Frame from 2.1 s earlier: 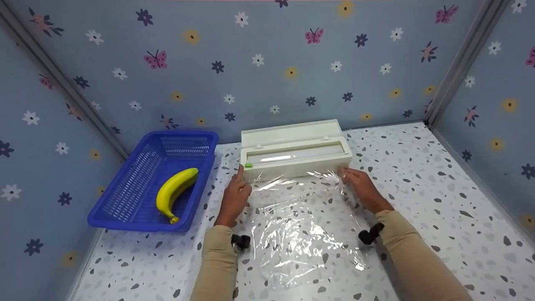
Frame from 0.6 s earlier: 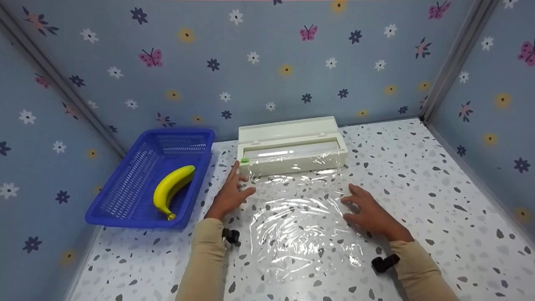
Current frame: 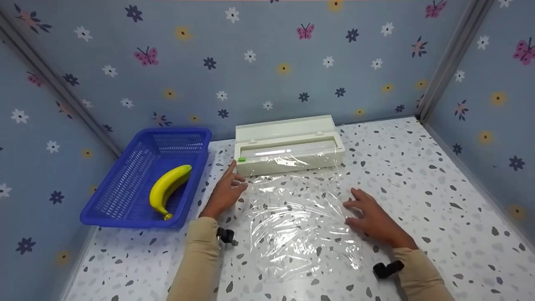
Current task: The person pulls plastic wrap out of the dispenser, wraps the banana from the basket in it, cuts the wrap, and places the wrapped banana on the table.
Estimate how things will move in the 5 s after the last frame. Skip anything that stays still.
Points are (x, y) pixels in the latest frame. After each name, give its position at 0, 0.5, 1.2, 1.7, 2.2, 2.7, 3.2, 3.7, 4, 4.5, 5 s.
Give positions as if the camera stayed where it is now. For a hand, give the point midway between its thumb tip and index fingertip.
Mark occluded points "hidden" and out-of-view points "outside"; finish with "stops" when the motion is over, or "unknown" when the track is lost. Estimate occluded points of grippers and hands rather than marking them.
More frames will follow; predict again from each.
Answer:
left hand: (241, 178) (238, 170) (236, 179) (236, 185) (222, 187) (210, 182) (197, 177) (171, 174) (162, 177) (159, 185) (159, 189)

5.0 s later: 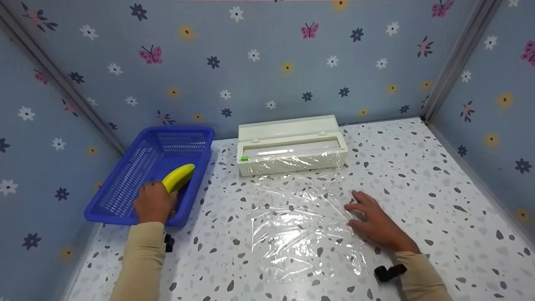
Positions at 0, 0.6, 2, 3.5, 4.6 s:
yellow banana bunch: (170, 180) (170, 181) (171, 176) (176, 160) (205, 160)
left hand: (162, 187) (159, 188) (160, 179) (160, 162) (185, 158)

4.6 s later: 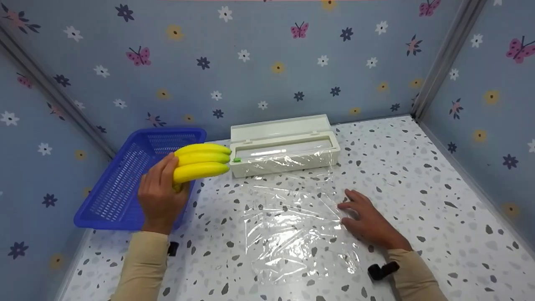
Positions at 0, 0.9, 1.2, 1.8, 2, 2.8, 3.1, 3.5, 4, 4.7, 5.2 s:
yellow banana bunch: (196, 163) (223, 169) (238, 175) (257, 184) (265, 189) (283, 196) (287, 199) (290, 200) (292, 202) stops
left hand: (176, 161) (203, 169) (217, 174) (241, 184) (248, 187) (268, 193) (273, 196) (276, 196) (278, 198) stops

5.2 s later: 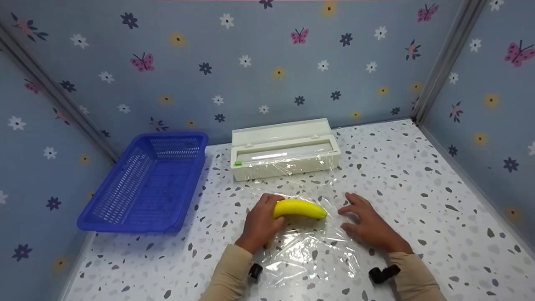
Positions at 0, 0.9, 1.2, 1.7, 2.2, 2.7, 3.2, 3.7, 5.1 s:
left hand: (278, 204) (267, 210) (261, 216) (255, 237) (257, 253) (261, 268) (261, 276) (259, 274) (258, 248)
right hand: (334, 216) (336, 210) (337, 209) (336, 215) (332, 228) (326, 251) (325, 267) (327, 262) (325, 249)

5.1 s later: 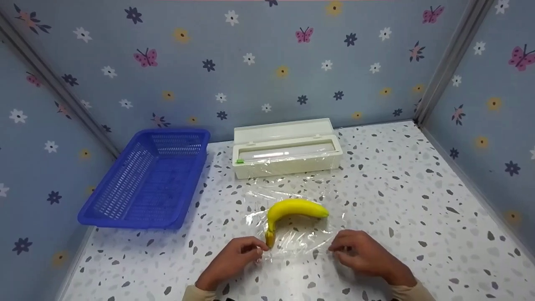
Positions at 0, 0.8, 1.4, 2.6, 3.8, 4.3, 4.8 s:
clear plastic wrap sheet: (296, 222) (294, 218) (294, 210) (293, 201) (293, 196) stops
left hand: (259, 246) (257, 244) (262, 223) (259, 219) (260, 195) stops
right hand: (326, 248) (324, 231) (323, 222) (322, 205) (324, 193) stops

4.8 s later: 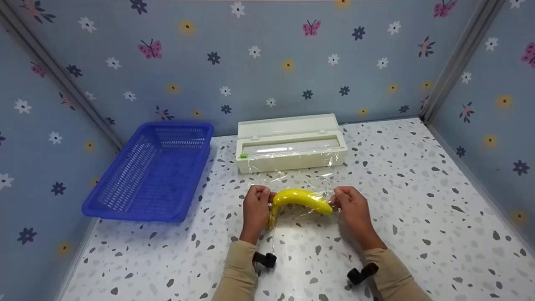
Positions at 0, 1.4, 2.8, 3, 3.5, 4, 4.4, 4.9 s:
left hand: (262, 186) (269, 188) (313, 195) stops
right hand: (330, 187) (315, 199) (335, 198) (340, 199) (335, 217) (340, 203) (345, 198) (332, 199)

